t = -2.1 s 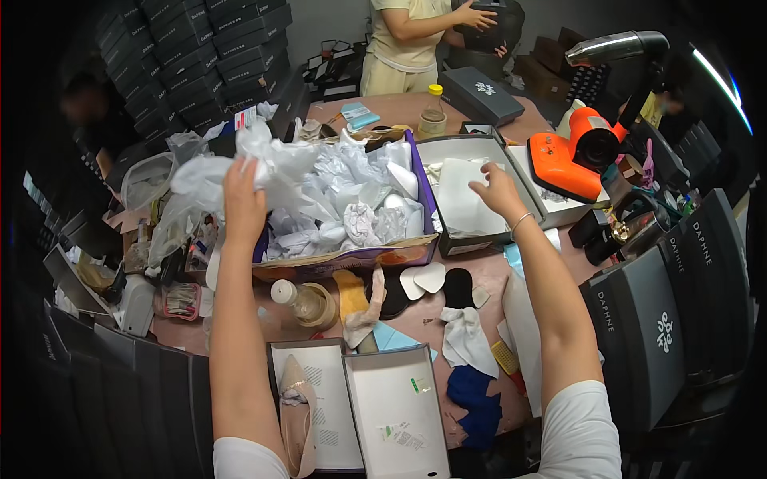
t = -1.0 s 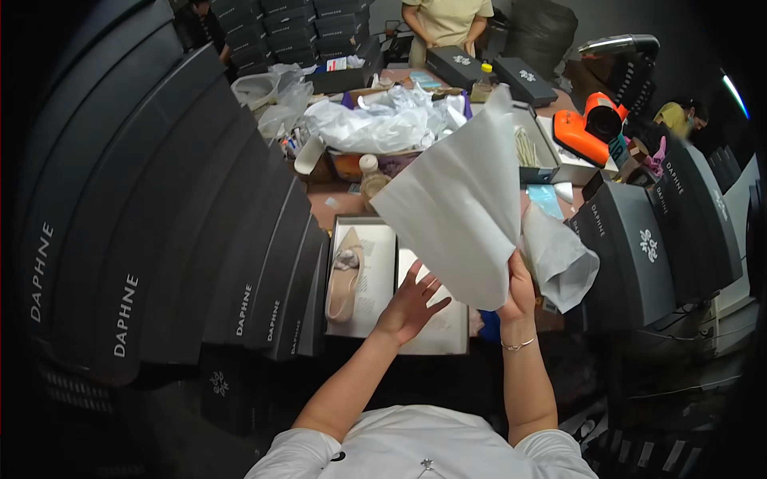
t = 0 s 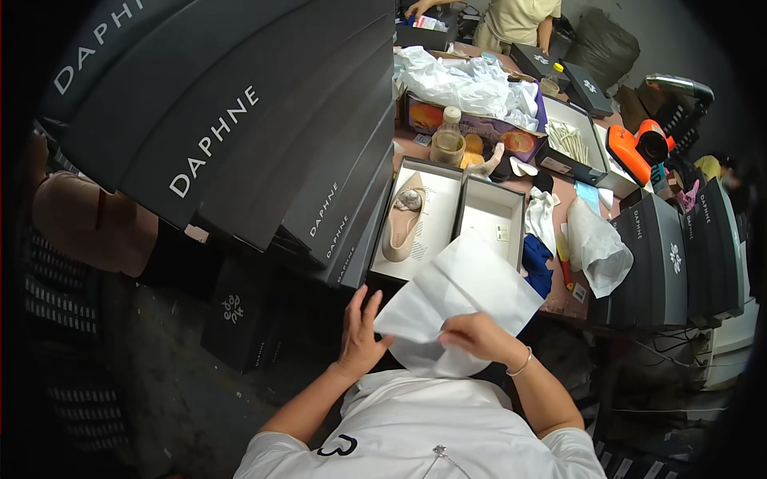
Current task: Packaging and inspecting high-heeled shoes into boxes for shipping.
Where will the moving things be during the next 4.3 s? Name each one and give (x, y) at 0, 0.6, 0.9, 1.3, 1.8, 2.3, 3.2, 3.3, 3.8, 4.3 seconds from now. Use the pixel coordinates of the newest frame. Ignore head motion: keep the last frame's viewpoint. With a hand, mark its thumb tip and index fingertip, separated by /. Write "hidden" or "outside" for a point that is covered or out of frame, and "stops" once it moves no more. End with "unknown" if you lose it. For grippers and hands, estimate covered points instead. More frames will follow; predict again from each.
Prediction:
beige glittery high-heeled shoe: (404, 219) (415, 214) (599, 250) (547, 282) (519, 264) (520, 265) (515, 287) (509, 282) (486, 283) (444, 264)
flat white dust bag: (458, 299) (424, 334) (463, 229) (556, 242) (489, 228) (529, 243) (460, 234) (456, 227) (471, 222) (475, 211)
left hand: (390, 327)/(381, 295) (362, 332)/(369, 317) (463, 160)/(457, 139) (524, 207)/(541, 192) (506, 216)/(515, 203) (515, 301)/(540, 287) (484, 335)/(472, 255) (470, 317)/(473, 271) (490, 308)/(490, 235) (455, 263)/(458, 244)
right hand: (441, 339)/(445, 336) (394, 254)/(410, 237) (641, 313)/(618, 275) (599, 322)/(564, 295) (566, 292)/(543, 279) (553, 278)/(536, 242) (552, 300)/(525, 281) (545, 295)/(519, 277) (533, 288)/(496, 280) (482, 272)/(479, 241)

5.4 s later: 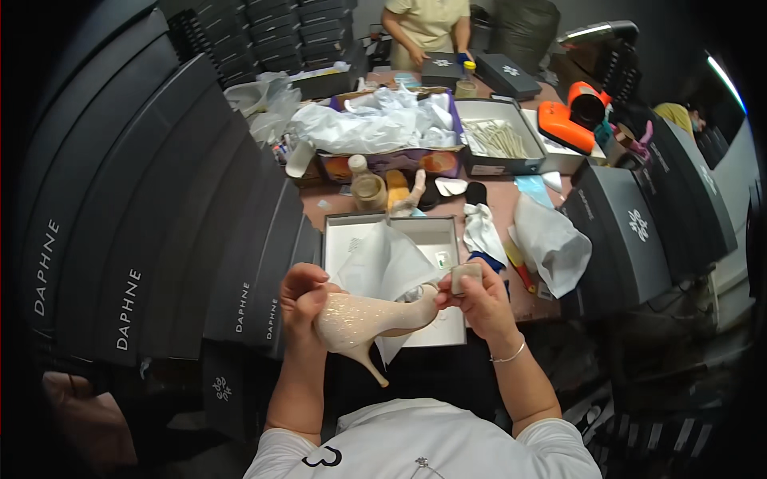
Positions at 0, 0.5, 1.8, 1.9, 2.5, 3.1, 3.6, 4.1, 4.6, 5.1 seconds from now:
beige glittery high-heeled shoe: (372, 319) (354, 319) (369, 386) (370, 385) (375, 384) (367, 392) (368, 393) (366, 387) stops
small square rubber eraser: (466, 278) (456, 312) (373, 389) (372, 389) (370, 384) (403, 358) (413, 353) (428, 351) (404, 364) (378, 377)
left hand: (321, 291)/(321, 278) (323, 299)/(327, 290) (352, 354)/(388, 342) (354, 353)/(388, 341) (358, 354)/(368, 310) (351, 353)/(381, 330) (348, 355)/(382, 329) (337, 354)/(378, 333) (347, 359)/(377, 330) (349, 359)/(365, 317)
right hand: (465, 276)/(456, 271) (455, 313)/(447, 305) (400, 381)/(388, 372) (400, 383)/(384, 374) (401, 363)/(395, 360) (403, 357)/(404, 354) (412, 350)/(413, 349) (416, 356)/(418, 352) (393, 362)/(392, 355) (382, 380)/(385, 373)

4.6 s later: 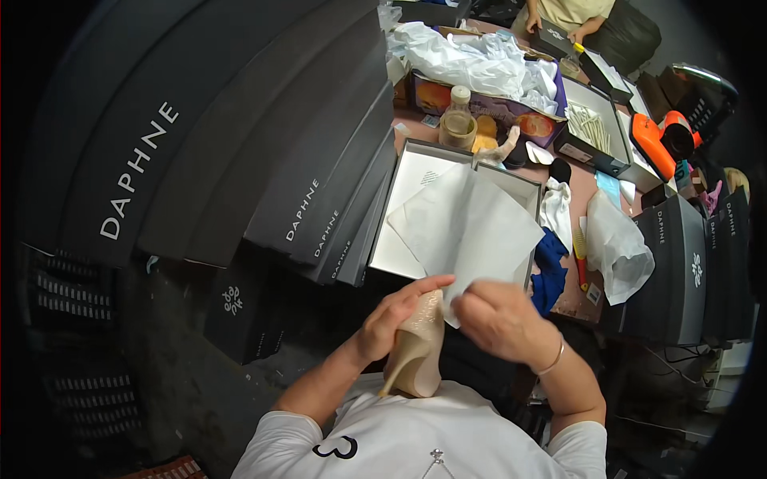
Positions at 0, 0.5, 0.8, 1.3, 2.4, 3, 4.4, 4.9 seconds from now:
beige glittery high-heeled shoe: (417, 341) (419, 339) (407, 333) (405, 344) (399, 341) (402, 345) (427, 359) (416, 359)
small square rubber eraser: (475, 324) (446, 334) (491, 295) (452, 367) hidden (454, 270) (458, 366) (461, 343)
left hand: (412, 303)/(448, 277) (414, 304)/(437, 258) (390, 296)/(414, 251) (386, 329)/(415, 295) (384, 325)/(411, 290) (381, 325)/(407, 292) (423, 349)/(439, 327) (411, 349)/(431, 326)
right hand: (458, 318)/(462, 310) (442, 337)/(451, 330) (472, 300)/(479, 295) (431, 370)/(439, 363) (421, 351)/(432, 346) (437, 285)/(449, 282) (442, 361)/(452, 358) (449, 349)/(456, 346)

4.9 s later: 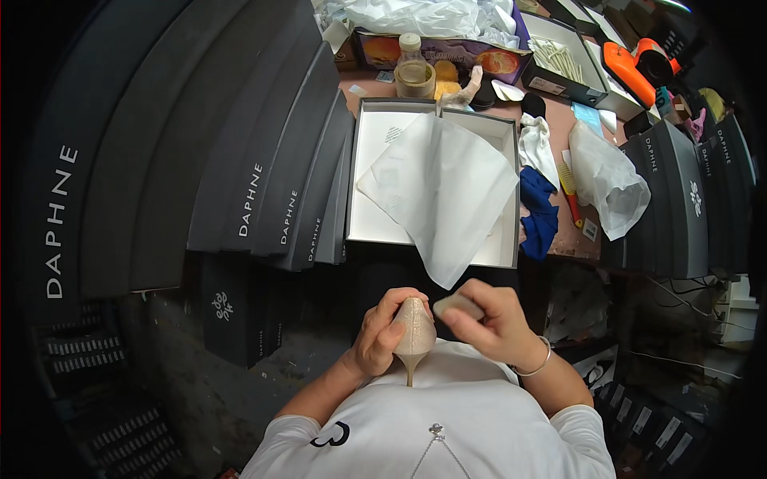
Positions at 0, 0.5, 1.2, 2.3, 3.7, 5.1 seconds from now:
beige glittery high-heeled shoe: (412, 332) (410, 319) (409, 281) (378, 245) (402, 371) (400, 346)
small square rubber eraser: (457, 308) (546, 149) hidden hidden hidden hidden
white paint marker: hidden hidden hidden (332, 1) (447, 306) (488, 350)
white marker cap: hidden hidden hidden hidden (408, 344) (388, 295)
left hand: (404, 322)/(423, 293) (405, 297)/(405, 283) (410, 256)/(415, 254) (374, 221)/(385, 225) (393, 336)/(420, 339) (384, 300)/(403, 318)
right hand: (445, 317)/(452, 312) (547, 152)/(547, 155) (473, 81)/(470, 75) outside (477, 274)/(458, 238) (454, 367)/(465, 341)

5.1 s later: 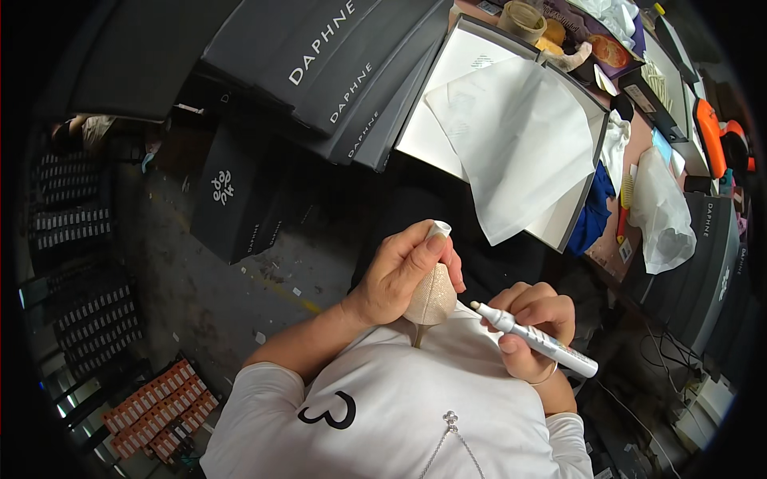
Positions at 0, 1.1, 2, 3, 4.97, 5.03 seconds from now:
white paint marker: (536, 339) (500, 365) (502, 367) (496, 369) (495, 362) (500, 362)
left hand: (435, 235)/(443, 264) (443, 248)/(448, 276) (445, 250)/(448, 277) (446, 255)/(448, 279) (441, 246)/(452, 273) (442, 247)/(452, 274)
right hand: (490, 345)/(514, 319) (453, 338)/(472, 332) (445, 339)/(468, 334) (442, 342)/(464, 336) (444, 334)/(465, 328) (447, 329)/(469, 325)

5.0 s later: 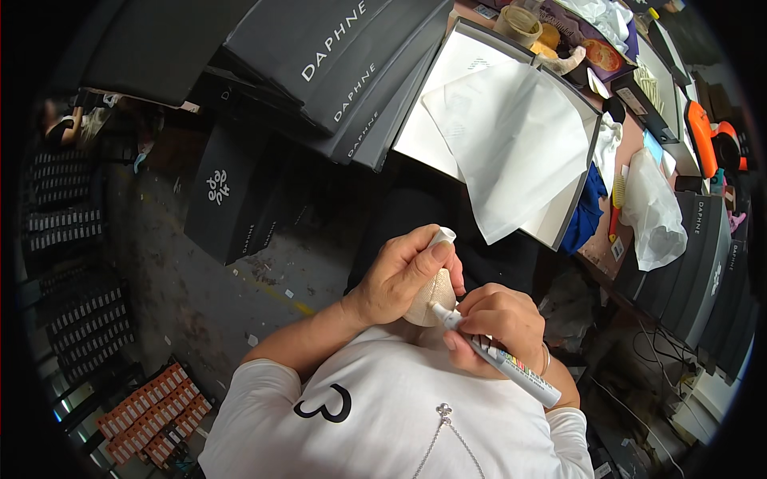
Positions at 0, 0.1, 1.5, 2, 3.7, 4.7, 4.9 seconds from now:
beige glittery high-heeled shoe: (430, 299) (430, 300) (429, 298) (423, 306) (422, 194) (457, 250) (449, 256)
white paint marker: (497, 356) (502, 355) (507, 348) (554, 242) hidden hidden hidden
white marker cap: (442, 237) (442, 237) (433, 245) (426, 243) hidden hidden hidden
left hand: (442, 243)/(452, 270) (444, 244)/(452, 271) (432, 251)/(438, 272) (425, 243)/(437, 265) (400, 147)/(423, 176) (447, 198)/(461, 239) (437, 195)/(460, 247)
right hand: (446, 330)/(468, 323) (449, 325)/(471, 320) (457, 320)/(478, 317) (517, 244)/(516, 233) outside (610, 136)/(619, 134) (618, 152)/(622, 160)

